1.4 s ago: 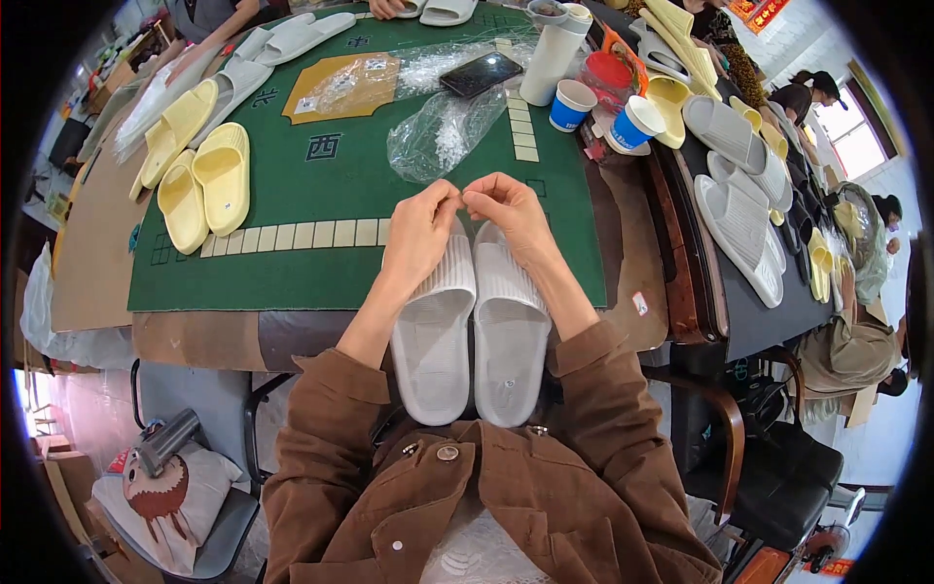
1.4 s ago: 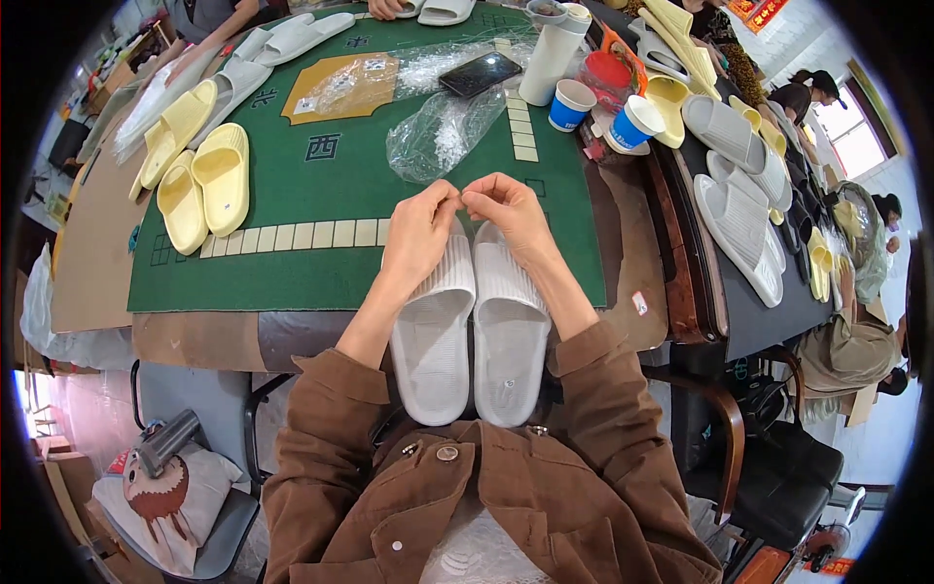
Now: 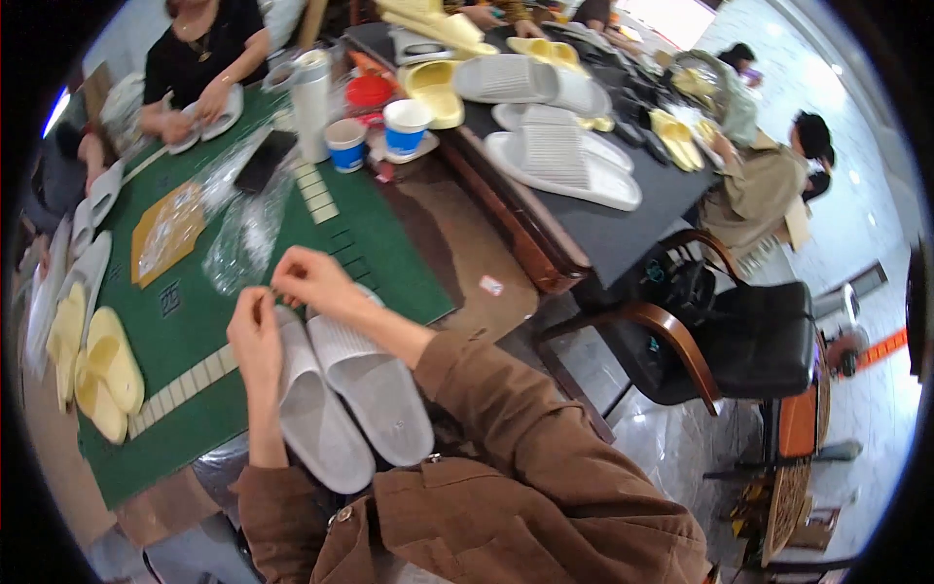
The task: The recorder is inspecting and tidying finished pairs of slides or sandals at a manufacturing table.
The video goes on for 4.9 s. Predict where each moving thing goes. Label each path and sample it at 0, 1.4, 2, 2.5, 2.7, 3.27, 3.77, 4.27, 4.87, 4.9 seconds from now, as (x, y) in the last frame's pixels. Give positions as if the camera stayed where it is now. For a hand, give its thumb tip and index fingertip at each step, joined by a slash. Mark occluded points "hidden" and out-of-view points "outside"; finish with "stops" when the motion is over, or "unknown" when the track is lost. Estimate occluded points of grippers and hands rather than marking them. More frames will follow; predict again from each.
left hand: (265, 297)/(267, 299) (260, 293)/(263, 296) (263, 295)/(265, 296) (309, 340)/(289, 310) (312, 341)/(282, 309) (318, 363)/(291, 310) (307, 359)/(291, 312) (312, 361)/(296, 315) (325, 360)/(309, 311) (324, 362)/(308, 313)
right hand: (273, 281)/(278, 281) (267, 288)/(273, 285) (275, 266)/(281, 265) (274, 259)/(280, 261) (266, 274)/(272, 275) (271, 268)/(277, 269) (266, 272)/(271, 265) (277, 290)/(274, 281) (609, 159)/(609, 144) (602, 158)/(604, 142)

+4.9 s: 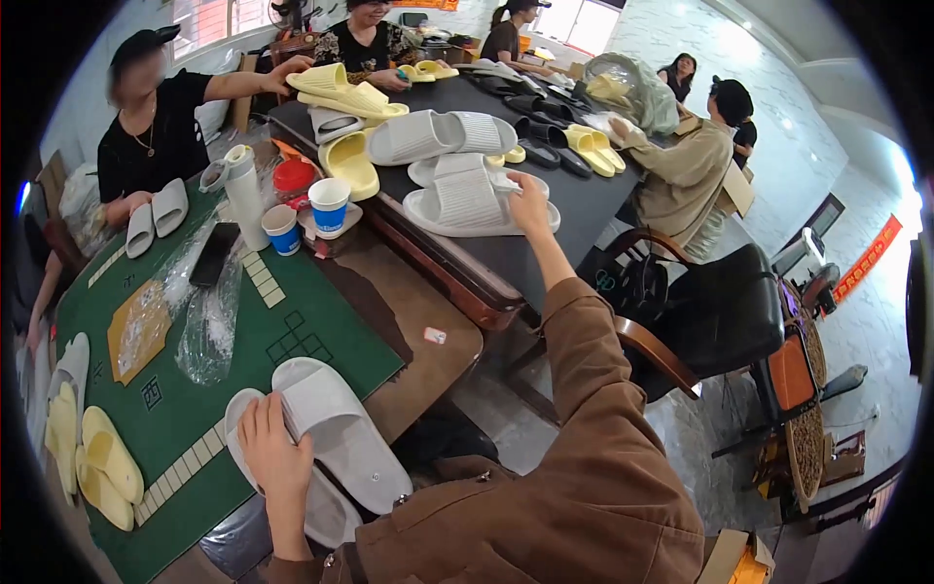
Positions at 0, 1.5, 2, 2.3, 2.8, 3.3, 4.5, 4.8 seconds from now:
grey ribbed slide: (296, 474) (231, 514) (202, 503) (198, 500) (189, 507) (183, 523) (129, 542) (108, 523)
grey ribbed slide: (339, 434) (274, 473) (255, 471) (252, 472) (241, 483) (221, 490) (142, 501) (124, 491)
large pale grey slide: (476, 209) (328, 405) (334, 404) (334, 406) (305, 437) (274, 448) (258, 462) (258, 462)
large pale grey slide: (471, 171) (375, 354) (376, 351) (374, 355) (339, 387) (331, 397) (338, 394) (328, 402)
left hand: (293, 439)/(268, 398) (226, 476)/(208, 428) (289, 529)/(237, 500) (278, 512)/(238, 494) (261, 517)/(220, 503) (254, 526)/(208, 509) (160, 511)/(134, 510) (138, 505)/(117, 498)
right hand: (507, 190)/(506, 174) (336, 382)/(350, 363) (339, 378)/(355, 366) (337, 380)/(352, 364) (303, 415)/(318, 399) (323, 440)/(310, 413) (370, 443)/(341, 423) (359, 437)/(338, 423)

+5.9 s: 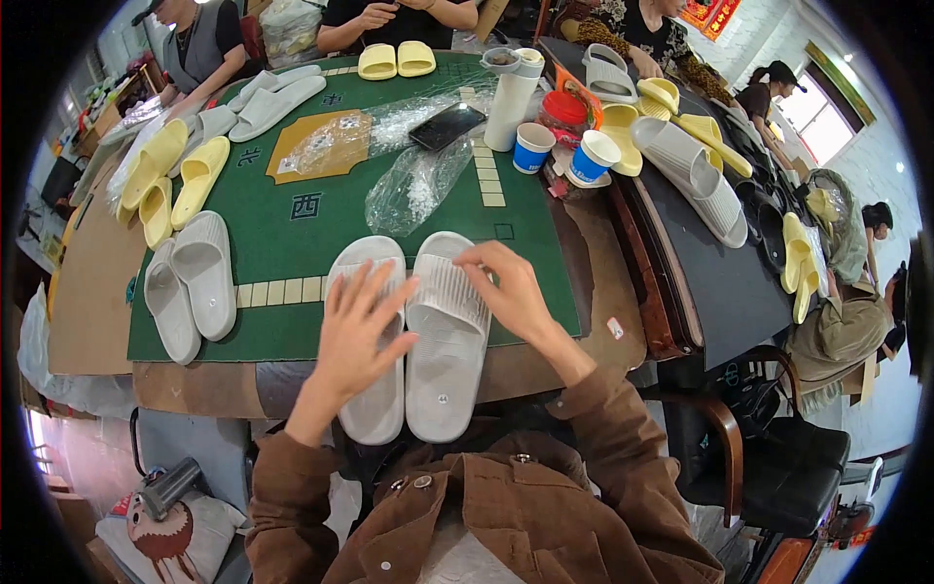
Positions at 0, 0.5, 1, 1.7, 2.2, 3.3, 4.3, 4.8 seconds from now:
large pale grey slide: (366, 339) (392, 340) (408, 349) (411, 337) stops
large pale grey slide: (445, 336) (492, 333) stops
left hand: (407, 333)/(404, 282) (448, 333)/(450, 289) (459, 339)/(454, 313) (451, 324)/(452, 281) (448, 326)/(449, 286) (437, 324)/(441, 273) (298, 300)/(288, 267) (404, 353)/(422, 334)
right hand: (472, 271)/(462, 264) (447, 218)/(436, 209) (453, 220)/(447, 210) (426, 201)/(437, 196) (437, 200)/(440, 194) (295, 394)/(300, 380) (516, 381)/(516, 325) (469, 379)/(458, 329)

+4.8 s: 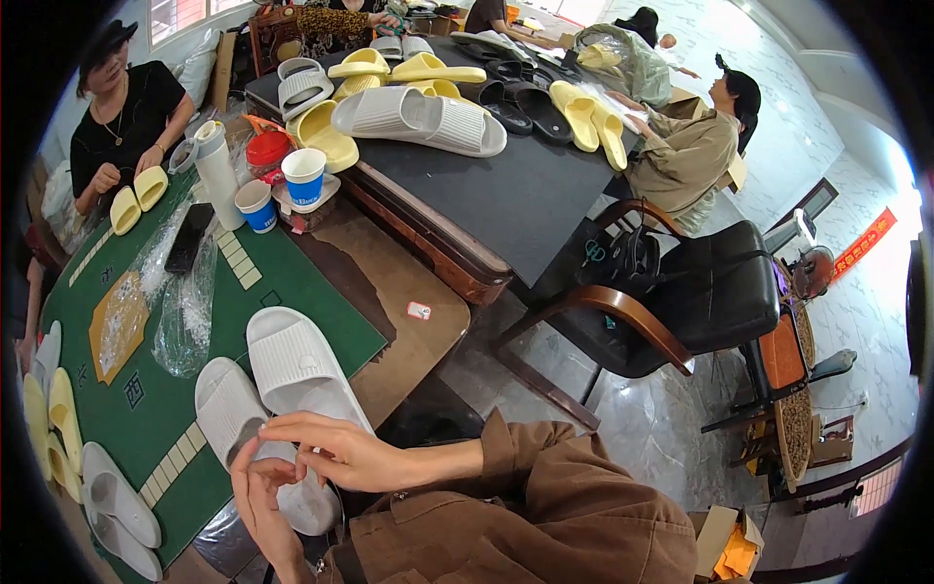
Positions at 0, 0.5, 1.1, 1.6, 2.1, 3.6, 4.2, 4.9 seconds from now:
large pale grey slide: (260, 442) (260, 442) (260, 442) (260, 442) (260, 442) (268, 442) (274, 450) (281, 449)
large pale grey slide: (308, 391) (308, 391) (308, 391) (308, 391) (308, 391) (319, 400) (321, 405) (308, 413)
left hand: (250, 471)/(254, 444) (322, 497)/(334, 482) (261, 544)/(285, 547) (250, 506)/(246, 490) (307, 494)/(292, 474) (322, 429)/(280, 409) (323, 442)/(288, 418) (314, 420)/(298, 431)
right hand: (309, 457)/(263, 427) (297, 443)/(259, 425) (309, 387)/(305, 375) (339, 384)/(325, 380) (344, 429)/(327, 415) (271, 396)/(291, 406) (277, 420)/(299, 418) (309, 452)/(290, 418)

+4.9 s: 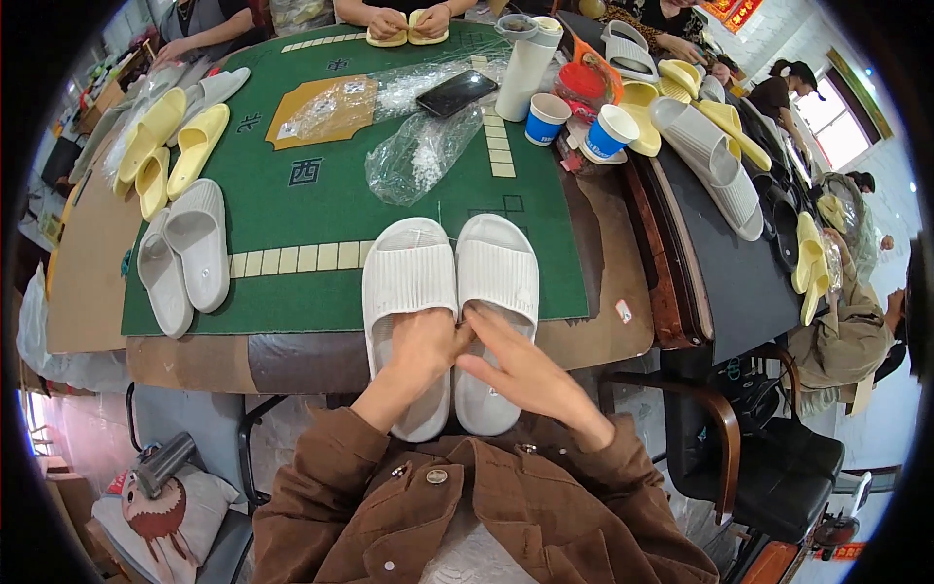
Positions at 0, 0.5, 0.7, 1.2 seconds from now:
left hand: (469, 326)/(442, 322) (472, 317)/(444, 316) (474, 322)/(446, 324) (472, 309)/(446, 303)
right hand: (468, 353)/(471, 312) (494, 229)/(477, 213) (488, 229)/(474, 221) (473, 217)/(470, 217)

